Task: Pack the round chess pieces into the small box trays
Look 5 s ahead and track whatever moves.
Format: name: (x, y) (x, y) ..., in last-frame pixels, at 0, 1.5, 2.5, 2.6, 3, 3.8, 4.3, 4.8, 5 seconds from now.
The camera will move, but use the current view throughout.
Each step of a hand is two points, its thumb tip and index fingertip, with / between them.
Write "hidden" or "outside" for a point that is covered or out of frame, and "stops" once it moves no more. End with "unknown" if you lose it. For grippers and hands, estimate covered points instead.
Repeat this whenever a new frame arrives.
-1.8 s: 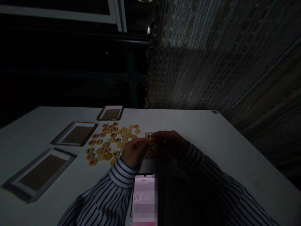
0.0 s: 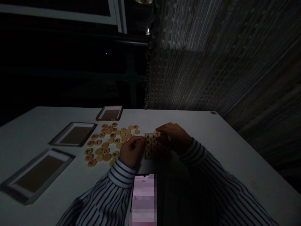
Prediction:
round wooden chess piece with red character: (158, 134) (165, 138) stops
right hand: (159, 140)/(156, 131) (166, 140)/(164, 137) (167, 140)/(165, 139) (167, 141)/(166, 140) (168, 141)/(167, 141) (168, 141)/(167, 141) (168, 142)/(166, 141) (167, 143)/(163, 139) (167, 143)/(164, 140)

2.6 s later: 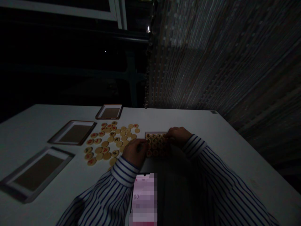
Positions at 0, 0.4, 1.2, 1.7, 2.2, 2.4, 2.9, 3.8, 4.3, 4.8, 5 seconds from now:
right hand: (167, 140)/(166, 139) (168, 140)/(167, 140) (168, 140)/(167, 140) (168, 141)/(167, 140) (167, 142)/(164, 139) (168, 142)/(164, 139) (168, 142)/(164, 139) (172, 132)/(168, 130) (171, 132)/(167, 130) (170, 133)/(166, 132) (168, 134)/(165, 133)

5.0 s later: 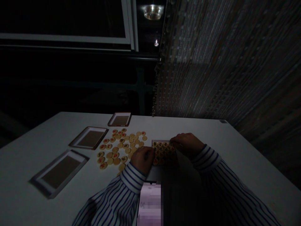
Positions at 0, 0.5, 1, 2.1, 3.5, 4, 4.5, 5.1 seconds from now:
left hand: (152, 151)/(154, 151) (153, 152)/(154, 151) (153, 152)/(154, 149) (140, 149)/(142, 146) (113, 158)/(115, 152) (112, 160)/(116, 154) (111, 160)/(117, 151) (109, 159)/(114, 149)
right hand: (174, 143)/(171, 142) (173, 144)/(170, 142) (173, 146)/(169, 143) (163, 146)/(161, 144) (125, 153)/(126, 151) (119, 155)/(119, 154) stops

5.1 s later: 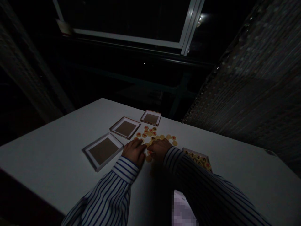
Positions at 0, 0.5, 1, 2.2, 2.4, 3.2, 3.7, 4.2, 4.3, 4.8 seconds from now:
round wooden chess piece with red character: (150, 153) (151, 150) (155, 149) (174, 150) (177, 149) (191, 148) (192, 155) stops
left hand: (142, 154)/(146, 146) (141, 151)/(146, 144) (152, 147)/(151, 144) (174, 149)/(170, 146) (177, 149)/(173, 146) (191, 148)/(186, 146) (190, 155)/(188, 152) (192, 157)/(191, 155) (192, 158)/(191, 155) (196, 161)/(190, 154)
right hand: (151, 154)/(150, 152) (152, 152)/(150, 148) (155, 150)/(153, 145) (190, 149)/(186, 141) (194, 148)/(190, 140) (198, 147)/(193, 140) (198, 150)/(192, 144) (194, 155)/(189, 151) stops

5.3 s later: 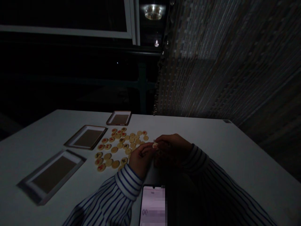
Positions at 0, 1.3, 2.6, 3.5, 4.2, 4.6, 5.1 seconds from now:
round wooden chess piece with red character: (155, 146) (154, 147) (156, 146) (168, 141) (170, 145) stops
right hand: (158, 146)/(155, 143) (158, 146)/(156, 146) (157, 148)/(156, 144) (169, 144)/(167, 139) (170, 148)/(169, 144) stops

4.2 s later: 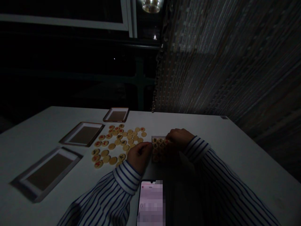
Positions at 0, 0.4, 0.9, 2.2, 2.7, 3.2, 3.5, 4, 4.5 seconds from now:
right hand: (168, 143)/(167, 140) (168, 144)/(167, 142) (168, 144)/(165, 141) (167, 146)/(165, 144) (168, 145)/(165, 144) (167, 147)/(164, 145) (167, 147)/(165, 145) (173, 140)/(168, 138) (174, 133)/(170, 130)

